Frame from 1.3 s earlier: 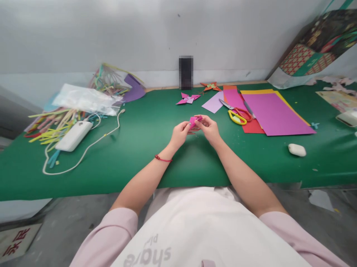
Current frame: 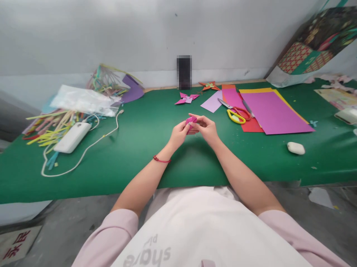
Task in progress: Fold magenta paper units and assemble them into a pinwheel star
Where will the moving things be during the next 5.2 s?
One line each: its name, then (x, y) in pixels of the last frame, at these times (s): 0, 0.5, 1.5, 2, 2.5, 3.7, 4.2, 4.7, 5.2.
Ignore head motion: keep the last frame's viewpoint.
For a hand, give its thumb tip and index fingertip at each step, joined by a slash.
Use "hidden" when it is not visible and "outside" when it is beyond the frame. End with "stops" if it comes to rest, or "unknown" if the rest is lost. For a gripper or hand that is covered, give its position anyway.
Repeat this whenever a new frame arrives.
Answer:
left hand: (193, 122)/(195, 123) (191, 121)/(195, 121) (196, 123)/(199, 131) (198, 123)/(199, 132) (198, 124)/(198, 132) (198, 125)/(198, 135) stops
right hand: (191, 124)/(194, 123) (192, 120)/(197, 122) (195, 120)/(199, 121) (194, 121)/(199, 121) (194, 120)/(192, 114) (195, 118)/(188, 132) (198, 117)/(182, 129) (201, 117)/(182, 131) unknown

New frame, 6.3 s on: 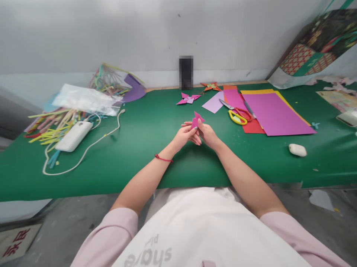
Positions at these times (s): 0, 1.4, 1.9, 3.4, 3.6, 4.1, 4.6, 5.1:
right hand: (199, 118)/(185, 128) (195, 119)/(195, 131) (194, 119)/(192, 128) (192, 119)/(196, 133) (192, 119)/(198, 132) (192, 120)/(194, 130) (194, 118)/(197, 135) (194, 119)/(200, 137)

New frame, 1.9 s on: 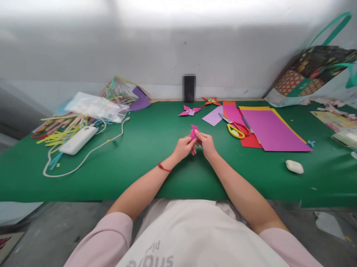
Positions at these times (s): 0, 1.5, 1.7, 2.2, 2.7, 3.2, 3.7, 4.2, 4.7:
left hand: (200, 138)/(196, 145) (200, 136)/(197, 149) (199, 136)/(197, 149) (199, 137)/(198, 146) (198, 138)/(197, 147) (201, 140)/(199, 149) (200, 137)/(201, 149) (201, 139)/(200, 149) (204, 144)/(201, 149)
right hand: (195, 130)/(193, 139) (193, 130)/(196, 144) (193, 130)/(198, 143) (193, 131)/(194, 140) (195, 130)/(197, 146) (195, 130)/(200, 148) unknown

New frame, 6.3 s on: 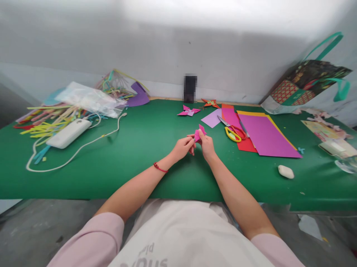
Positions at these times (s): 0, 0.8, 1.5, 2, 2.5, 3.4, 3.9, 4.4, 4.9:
folded magenta paper unit: (199, 134) (195, 134) (194, 134) (200, 133) (195, 133) (187, 128) (187, 129) (188, 129) (190, 129)
left hand: (196, 139)/(194, 148) (199, 139)/(196, 149) (197, 136)/(196, 145) (182, 113)/(183, 115) (187, 102)/(184, 95) (188, 100)/(185, 98) (187, 102)/(186, 98) (183, 101)/(182, 102) (188, 116)/(188, 113)
right hand: (199, 129)/(191, 138) (197, 129)/(188, 135) (196, 130)/(184, 135) (202, 126)/(194, 131) (195, 125)/(187, 134) (186, 123)/(180, 132) (186, 124)/(180, 132) (187, 123)/(181, 132) (190, 122)/(182, 131)

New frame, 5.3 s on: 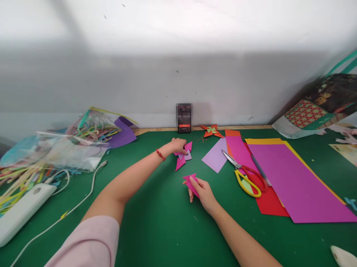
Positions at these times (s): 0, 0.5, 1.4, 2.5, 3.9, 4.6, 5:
folded magenta paper unit: (191, 184) (197, 179) (203, 175) (203, 200) (202, 203) (204, 208) (204, 202)
magenta and lilac pinwheel star: (184, 154) (185, 155) (192, 182) (182, 216) (191, 222) (191, 225) (191, 213)
left hand: (187, 155)/(184, 150) (188, 154)/(184, 154) (193, 180)/(187, 184) (182, 205)/(176, 205) (189, 208)/(181, 212) (190, 210)/(183, 211) (188, 204)/(186, 202)
right hand: (190, 177)/(181, 184) (198, 174)/(189, 175) (203, 171)/(195, 173) (201, 198)/(202, 193) (200, 208)/(197, 202) (202, 209)/(194, 201) (207, 206)/(198, 192)

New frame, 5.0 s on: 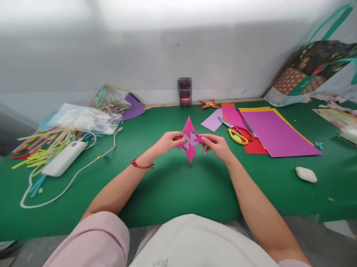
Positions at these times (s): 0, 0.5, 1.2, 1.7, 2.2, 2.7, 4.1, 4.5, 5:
folded magenta paper unit: (200, 139) (205, 135) (198, 144) (196, 147) (198, 144) stops
magenta and lilac pinwheel star: (190, 140) (194, 131) (189, 136) (186, 138) (186, 137) (185, 138) (186, 137) (185, 137) (188, 137)
left hand: (188, 140)/(186, 144) (175, 124)/(175, 115) (191, 139)/(192, 142) (190, 141)/(189, 140) (192, 138)/(190, 137) (192, 140)/(190, 139) (191, 139)/(190, 139) (190, 138)/(189, 138) (192, 141)/(191, 143)
right hand: (201, 138)/(195, 137) (203, 138)/(203, 129) (197, 144)/(199, 141) (192, 150)/(195, 148) (195, 140)/(198, 143) (192, 143)/(196, 142) (194, 140)/(195, 145) (196, 140)/(195, 144) (194, 142)/(193, 146)

